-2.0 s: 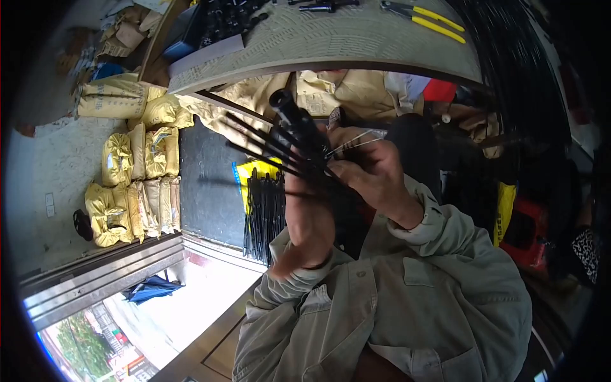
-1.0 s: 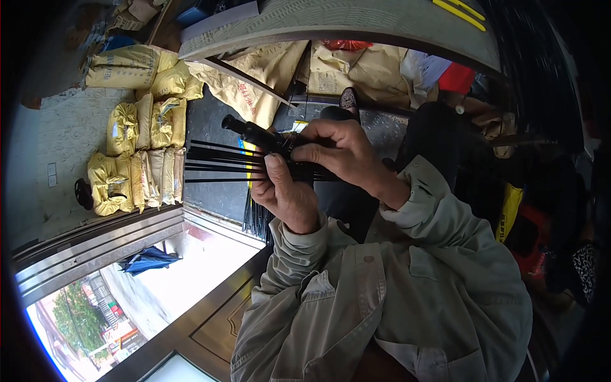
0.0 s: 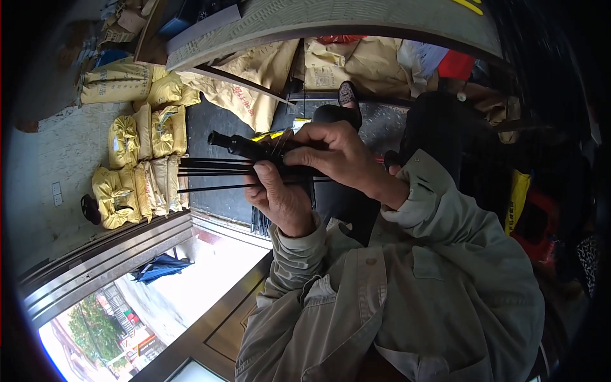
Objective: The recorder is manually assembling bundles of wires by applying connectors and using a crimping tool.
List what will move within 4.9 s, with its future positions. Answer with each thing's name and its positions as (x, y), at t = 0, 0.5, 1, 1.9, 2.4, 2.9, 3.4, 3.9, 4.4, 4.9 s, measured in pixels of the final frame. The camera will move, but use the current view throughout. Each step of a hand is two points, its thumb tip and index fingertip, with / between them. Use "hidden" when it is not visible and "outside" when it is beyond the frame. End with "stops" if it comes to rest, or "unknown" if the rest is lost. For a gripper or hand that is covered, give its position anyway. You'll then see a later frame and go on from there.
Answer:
bundle of black umbrella ribs: (269, 162) (267, 166) (268, 168) (269, 194) (295, 156) (350, 141) (338, 171) (359, 188) (364, 164) (373, 165)
yellow-handled pincers: (467, 5) (467, 5) (467, 5) (467, 5) (467, 5) outside (383, 108) (456, 111) (498, 151) (458, 164)
left hand: (253, 166)/(262, 141) (253, 171)/(272, 140) (252, 177)/(266, 144) (276, 213)/(296, 168) (339, 146)/(326, 135) (372, 148)/(362, 125) (369, 162)/(349, 145) (395, 175)/(377, 163) (398, 164)/(388, 154) (389, 169)/(385, 147)
right hand: (290, 161)/(288, 150) (289, 171)/(293, 157) (294, 173)/(299, 164) (303, 192)/(302, 160) (390, 50)/(391, 36) outside (374, 178)/(381, 155) (396, 198)/(398, 180) (476, 112)/(490, 107) (467, 123)/(477, 129)

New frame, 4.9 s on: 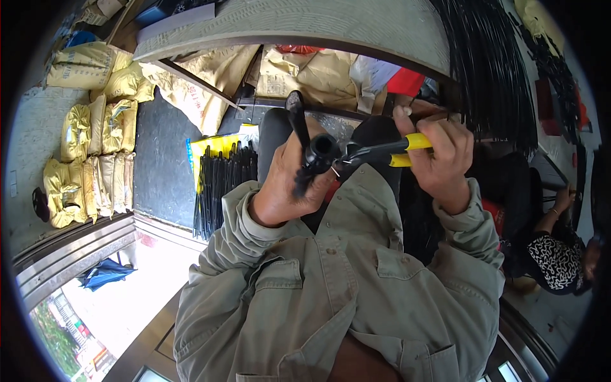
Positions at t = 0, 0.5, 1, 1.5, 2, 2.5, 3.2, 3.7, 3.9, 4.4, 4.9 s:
bundle of black umbrella ribs: (317, 159) (314, 207) (313, 201) (308, 187) (292, 167) (274, 166) (263, 161) (282, 151) (269, 158) (251, 149) (252, 147)
yellow-handled pincers: (393, 152) (384, 215) (381, 208) (374, 185) (356, 157) (362, 139) (390, 104) (390, 80) (362, 82) (369, 107) (385, 103)
left hand: (331, 163)/(329, 143) (326, 230)/(349, 189) (336, 229)/(352, 184) (337, 223)/(345, 170) (339, 193)/(321, 138) (317, 189)/(297, 114) (309, 154)/(276, 103) (310, 150)/(296, 102) (304, 155)/(289, 103) (291, 140)/(263, 91) (291, 142)/(266, 91)
right hand: (407, 127)/(414, 130) (409, 226)/(396, 190) (406, 221)/(395, 181) (393, 212)/(385, 183) (362, 178)/(366, 154) (335, 169)/(339, 157) (297, 161)/(309, 142) (321, 146)/(335, 132) (305, 150)/(309, 144) (337, 149)/(332, 132) (361, 110)/(356, 87)

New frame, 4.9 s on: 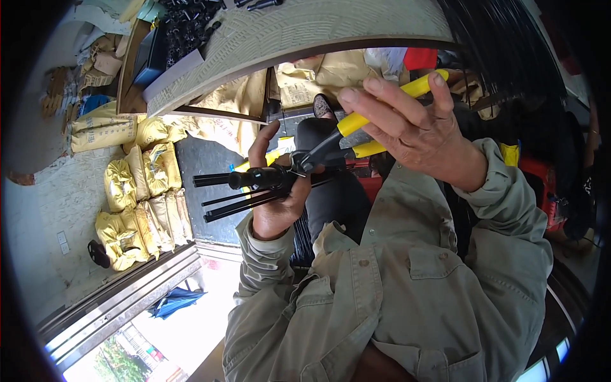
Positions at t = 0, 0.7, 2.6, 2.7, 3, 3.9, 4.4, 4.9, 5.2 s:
bundle of black umbrella ribs: (272, 183) (280, 218) (259, 168) (259, 169) (259, 171) (270, 163) (262, 162) (261, 160) (257, 159)
yellow-handled pincers: (353, 137) (374, 197) (342, 153) (343, 151) (347, 161) outside outside outside outside
left hand: (307, 169)/(269, 127) (328, 216)/(313, 150) (232, 176)/(286, 146) (235, 179)/(288, 146) (232, 181)/(287, 151) (241, 169)/(282, 135) (238, 169)/(281, 137) (239, 167)/(276, 137) (235, 166)/(270, 138)
right hand: (363, 119)/(346, 101) (410, 225)/(378, 204) (351, 187)/(356, 173) (356, 183)/(360, 168) (366, 182)/(366, 164) outside outside outside outside

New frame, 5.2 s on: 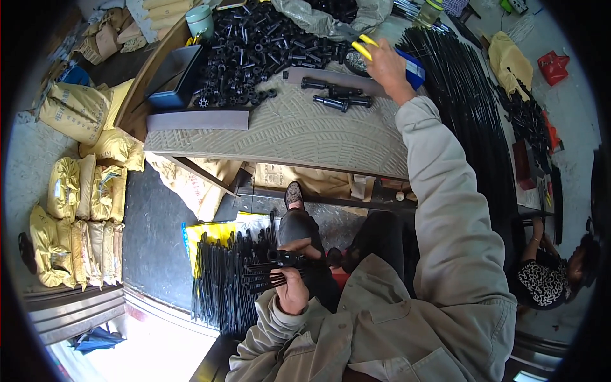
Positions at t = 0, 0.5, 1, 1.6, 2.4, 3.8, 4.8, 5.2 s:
bundle of black umbrella ribs: (298, 264) (335, 284) (349, 295) (349, 297) (339, 300) (319, 290) (330, 313) (346, 301)
yellow-handled pincers: (361, 44) (406, 231) (417, 259) (412, 259) (405, 262) (379, 269) (394, 293) (401, 182)
left hand: (285, 270)/(303, 241) (337, 294)/(351, 268) (356, 305)/(366, 277) (351, 302)/(354, 273) (285, 302)/(304, 283) (319, 304)/(335, 263) (336, 321)/(346, 285) (352, 310)/(345, 273)
right hand: (365, 58)/(369, 51) (370, 275)/(363, 264) (378, 275)/(383, 272) (370, 299)/(371, 288) (359, 300)/(363, 293) (399, 259)/(399, 249) (413, 305)/(403, 294) (405, 200)/(412, 180)

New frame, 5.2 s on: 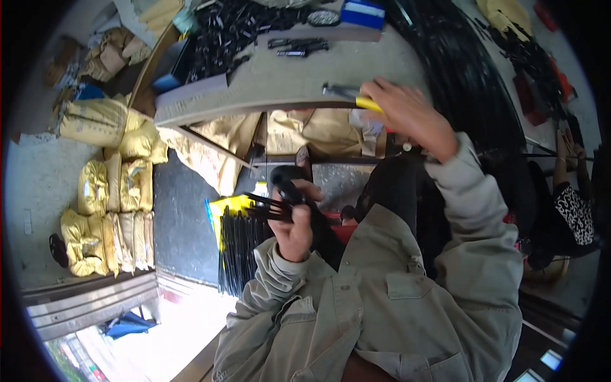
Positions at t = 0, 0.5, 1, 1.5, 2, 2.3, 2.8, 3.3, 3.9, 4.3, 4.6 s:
bundle of black umbrella ribs: (301, 205) (271, 189) (302, 219) (321, 207) (307, 209) (320, 183) (305, 177) (343, 154) (369, 156) (370, 147) (367, 144)
yellow-handled pincers: (361, 99) (381, 73) stops
round black plastic connector: hidden hidden hidden hidden hidden hidden (254, 54) (332, 109) (372, 119) (371, 124) (368, 124)
left hand: (300, 209)/(304, 182) (156, 202)/(175, 191) (313, 203)/(307, 168) (303, 176)/(309, 168) (284, 175)/(287, 164) (324, 170)/(315, 150) (309, 178)/(305, 166) (350, 137)/(341, 121) (383, 142)/(372, 127) (370, 150)/(362, 130) (366, 146)/(357, 122)
right hand: (372, 117)/(373, 97) (328, 235)/(318, 212) (308, 198)/(306, 190) (317, 175)/(316, 164) (301, 169)/(300, 158) (326, 168)/(329, 160) (256, 57)/(251, 50) (345, 110)/(339, 99) (384, 126)/(383, 111) (381, 131)/(381, 118) (378, 133)/(378, 117)

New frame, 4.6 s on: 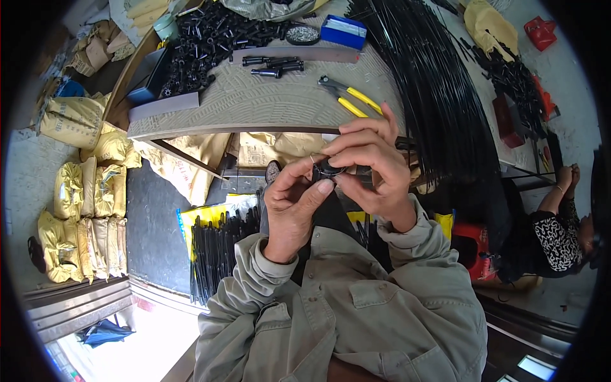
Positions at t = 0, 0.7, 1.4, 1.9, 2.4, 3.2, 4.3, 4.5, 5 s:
bundle of black umbrella ribs: (327, 186) (285, 207) (259, 246) (257, 243) (251, 236) (247, 248) (257, 262) (256, 263) (268, 256)
yellow-handled pincers: (349, 97) (349, 97) (349, 97) (349, 97) (349, 97) (349, 97) (338, 93) (342, 86) (299, 225)
round black plastic connector: (328, 166) (276, 188) (258, 243) (254, 240) (247, 231) (233, 242) (243, 236) (239, 236) (250, 241)
left hand: (326, 187)/(318, 162) (270, 201)/(270, 182) (247, 249)/(259, 229) (246, 249)/(253, 230) (237, 243)/(241, 223) (247, 250)/(234, 220) (239, 254)/(263, 231) (235, 254)/(256, 236) (251, 247)/(260, 230)
right hand: (338, 174)/(339, 161) (286, 214)/(295, 197) (273, 259)/(279, 231) (270, 255)/(273, 227) (258, 243)/(262, 219) (267, 236)/(262, 221) (341, 99)/(355, 92) (350, 98)/(362, 96) (327, 213)/(315, 202)

